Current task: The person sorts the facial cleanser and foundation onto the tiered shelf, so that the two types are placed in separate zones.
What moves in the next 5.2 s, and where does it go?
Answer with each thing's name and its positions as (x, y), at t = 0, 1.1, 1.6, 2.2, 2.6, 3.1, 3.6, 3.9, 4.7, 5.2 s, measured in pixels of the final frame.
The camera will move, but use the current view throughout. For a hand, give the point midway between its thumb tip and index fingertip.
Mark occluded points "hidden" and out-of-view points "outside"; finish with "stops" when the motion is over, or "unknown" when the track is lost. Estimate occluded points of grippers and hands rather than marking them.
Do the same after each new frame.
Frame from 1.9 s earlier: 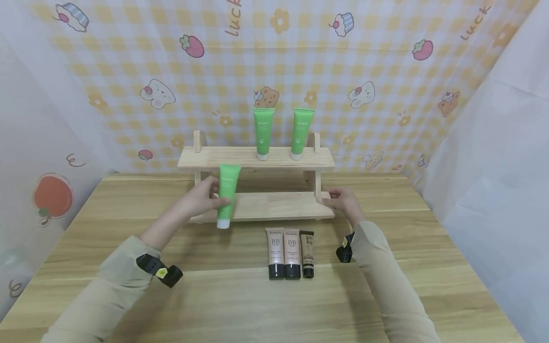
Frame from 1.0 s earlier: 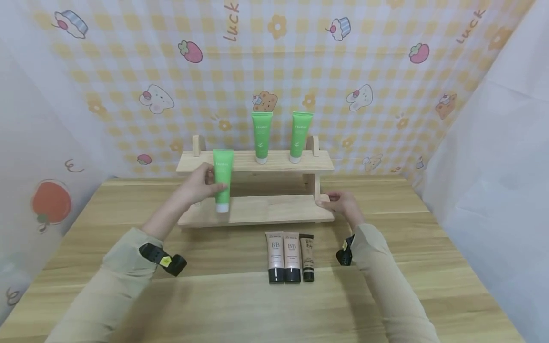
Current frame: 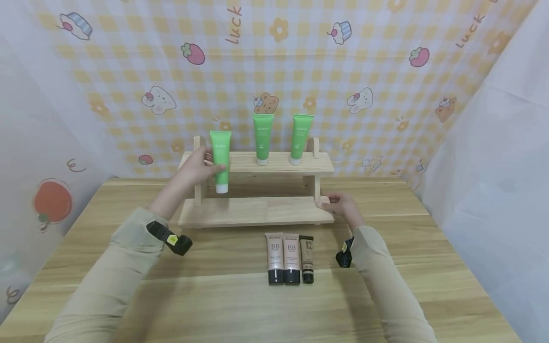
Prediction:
green facial cleanser tube: (221, 161) (213, 139) stops
left hand: (214, 159) (205, 136) (207, 138) (207, 150) (205, 158) (208, 173) (216, 186) (226, 196) (251, 229) (259, 243)

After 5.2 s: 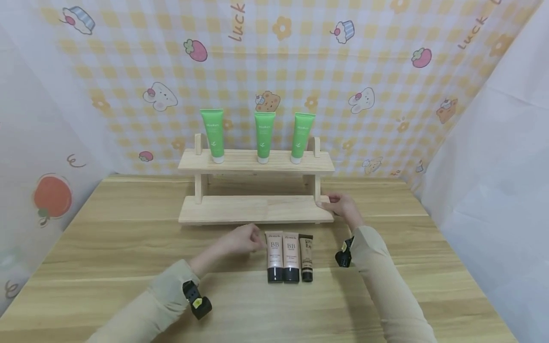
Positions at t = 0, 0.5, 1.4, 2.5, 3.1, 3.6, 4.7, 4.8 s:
pink BB cream tube with black cap: (274, 256) (275, 256) (275, 255) (278, 248) (287, 230) (293, 214) (298, 193) (299, 192)
left hand: (259, 241) (268, 258) (274, 262) (274, 249) (283, 229) (289, 216) (295, 192) (296, 192)

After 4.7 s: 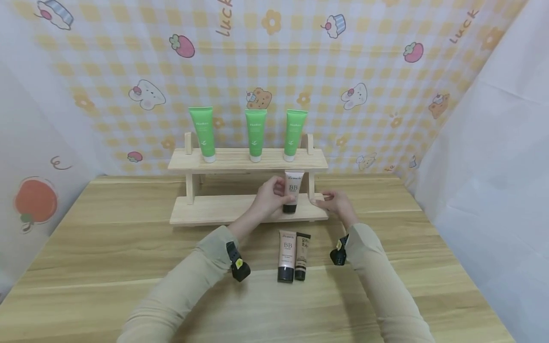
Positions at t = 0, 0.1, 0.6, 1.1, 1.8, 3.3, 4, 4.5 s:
left hand: (288, 191) (289, 190) (292, 190) (291, 193) (285, 201) (283, 251) (288, 264) (283, 262)

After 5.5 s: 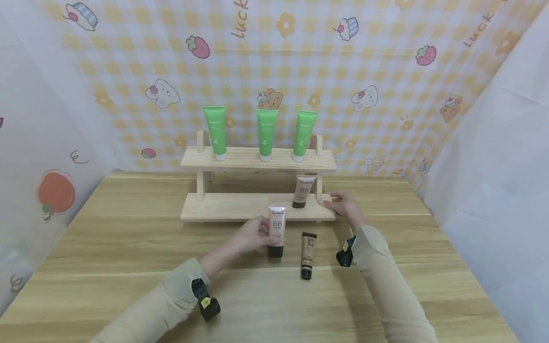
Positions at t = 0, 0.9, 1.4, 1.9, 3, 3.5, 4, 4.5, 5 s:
pink BB cream tube with black cap: (276, 232) (266, 203) (264, 190) stops
left hand: (273, 237) (261, 207) (260, 193) (260, 191) (254, 200) (267, 217) (291, 237) (302, 244) (308, 261)

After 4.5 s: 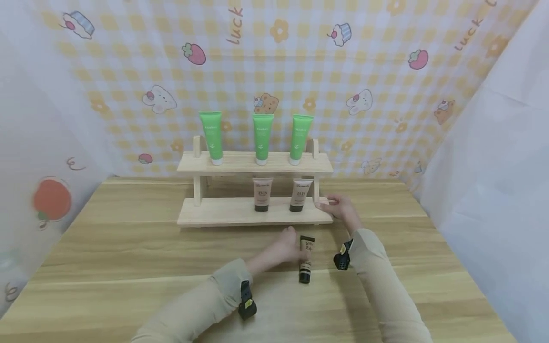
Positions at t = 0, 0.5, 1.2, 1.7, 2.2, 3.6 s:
slim tan foundation tube: (306, 259) (308, 261) (303, 256) (280, 248) (255, 231) (216, 195)
left hand: (299, 247) (306, 264) (302, 257) (278, 246) (250, 229) (211, 194)

